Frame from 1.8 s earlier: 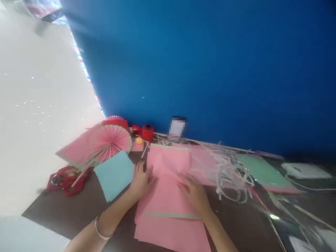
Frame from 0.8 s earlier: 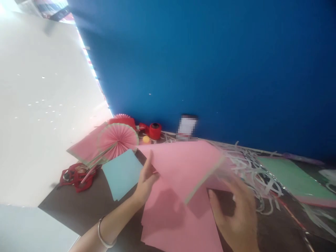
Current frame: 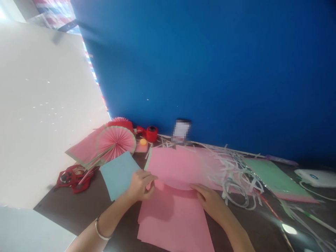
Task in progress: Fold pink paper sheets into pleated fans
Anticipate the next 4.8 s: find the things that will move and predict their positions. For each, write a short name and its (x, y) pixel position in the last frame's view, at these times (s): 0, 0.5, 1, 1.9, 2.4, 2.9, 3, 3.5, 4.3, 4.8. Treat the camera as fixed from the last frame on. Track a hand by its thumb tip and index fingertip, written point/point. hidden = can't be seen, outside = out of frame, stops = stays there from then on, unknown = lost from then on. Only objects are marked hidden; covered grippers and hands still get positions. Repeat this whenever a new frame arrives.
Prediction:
left hand: (151, 184)/(159, 180) (141, 173)/(148, 174) (142, 182)/(141, 180) (141, 176)/(139, 177) (140, 170)/(138, 174) (139, 169)/(137, 173) (139, 168)/(137, 172) (139, 167)/(136, 172) (138, 168)/(137, 168) (138, 167)/(138, 168)
right hand: (200, 192)/(189, 186) (203, 195)/(196, 191) (206, 200)/(207, 202) (204, 196)/(205, 197) (205, 191)/(205, 196) (204, 192)/(207, 199) (203, 192)/(208, 200) (202, 190)/(206, 198) (202, 190)/(203, 196) (201, 189)/(203, 193)

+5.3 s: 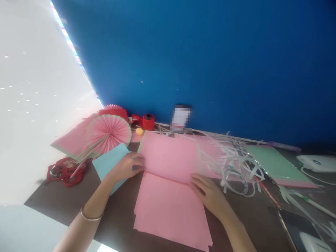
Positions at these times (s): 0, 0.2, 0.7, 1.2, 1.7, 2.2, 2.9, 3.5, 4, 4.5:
left hand: (143, 169)/(144, 169) (143, 168)/(144, 169) (146, 171)/(144, 171) (143, 168)/(143, 169) (150, 171)/(152, 173) (148, 167)/(147, 169) (149, 164)/(144, 168) (151, 174)/(156, 176) (161, 186)/(164, 173) (165, 189)/(166, 172)
right hand: (193, 186)/(189, 181) (194, 184)/(190, 181) (188, 184)/(186, 182) (190, 182)/(192, 187) (184, 182)/(184, 185) (185, 178)/(188, 184) (184, 176)/(188, 182) (183, 176)/(189, 183) (184, 176)/(189, 181) (167, 194)/(163, 178)

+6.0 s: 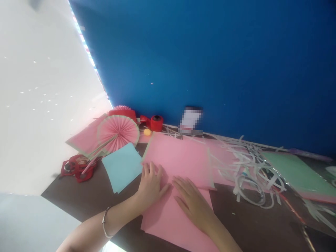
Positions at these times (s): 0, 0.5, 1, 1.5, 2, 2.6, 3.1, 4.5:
left hand: (168, 183)/(160, 167) (145, 159)/(140, 162) (144, 162)/(136, 167) (144, 163)/(136, 165) (143, 163)/(143, 161) (172, 203)/(172, 173) (173, 203)/(173, 175) (171, 200)/(173, 175)
right hand: (178, 196)/(171, 180) (178, 197)/(172, 180) (178, 197)/(172, 181) (179, 197)/(172, 180) (178, 197)/(172, 180) (178, 196)/(172, 178) (180, 197)/(180, 177) (212, 198)/(209, 199)

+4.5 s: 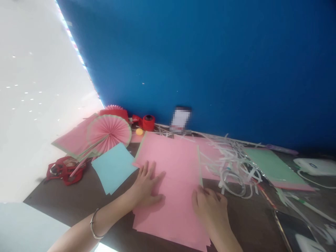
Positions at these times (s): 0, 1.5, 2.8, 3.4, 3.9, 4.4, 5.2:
pink paper sheet with green edges: (168, 160) (167, 156) (169, 154) (171, 154) (173, 154) (185, 177) (170, 175)
left hand: (162, 196)/(165, 172) (136, 162)/(131, 159) (139, 156)/(139, 156) (149, 165)/(153, 164) (149, 160)/(153, 161) (158, 147)/(156, 151) (157, 153)/(156, 153)
right hand: (200, 192)/(198, 193) (201, 181)/(199, 183) (198, 184)/(189, 179) (196, 182)/(191, 179) (194, 178)/(188, 175) (222, 167)/(217, 173) (193, 164)/(191, 166)

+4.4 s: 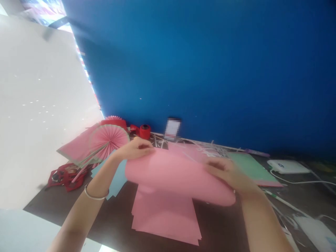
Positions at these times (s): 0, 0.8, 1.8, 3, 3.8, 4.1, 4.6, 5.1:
pink paper sheet with green edges: (176, 174) (165, 178) (165, 177) (165, 179) (166, 179) (166, 180) (165, 183) (165, 183)
left hand: (154, 150)/(153, 154) (153, 158)/(153, 159) (149, 157)/(151, 157) (153, 158)/(151, 158) (158, 163)/(159, 163) (158, 161)/(158, 165) (164, 166)/(166, 169) (166, 167)/(166, 169)
right hand: (202, 164)/(200, 170) (185, 167)/(184, 170) (187, 172)/(182, 172) (184, 169)/(184, 171) (179, 170)/(177, 171) (176, 171)/(175, 170) (174, 171)/(173, 170) (174, 173)/(172, 168)

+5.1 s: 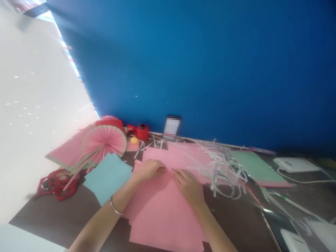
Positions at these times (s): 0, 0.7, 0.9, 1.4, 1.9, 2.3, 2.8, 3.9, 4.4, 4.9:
left hand: (165, 169)/(165, 171) (163, 169)/(165, 172) (160, 166)/(159, 169) (152, 164)/(153, 165) (150, 163)/(151, 164) (151, 163)/(153, 164) (152, 163)/(153, 161) (148, 160)/(144, 164) (147, 158)/(146, 162) (144, 156)/(144, 159)
right hand: (174, 176)/(171, 170) (176, 174)/(173, 174) (177, 174)/(175, 174) (180, 173)/(177, 173) (181, 173)/(178, 173) (180, 170)/(177, 171) (155, 163)/(155, 165) (158, 164)/(157, 169) (167, 164)/(167, 169) (176, 170)/(179, 173)

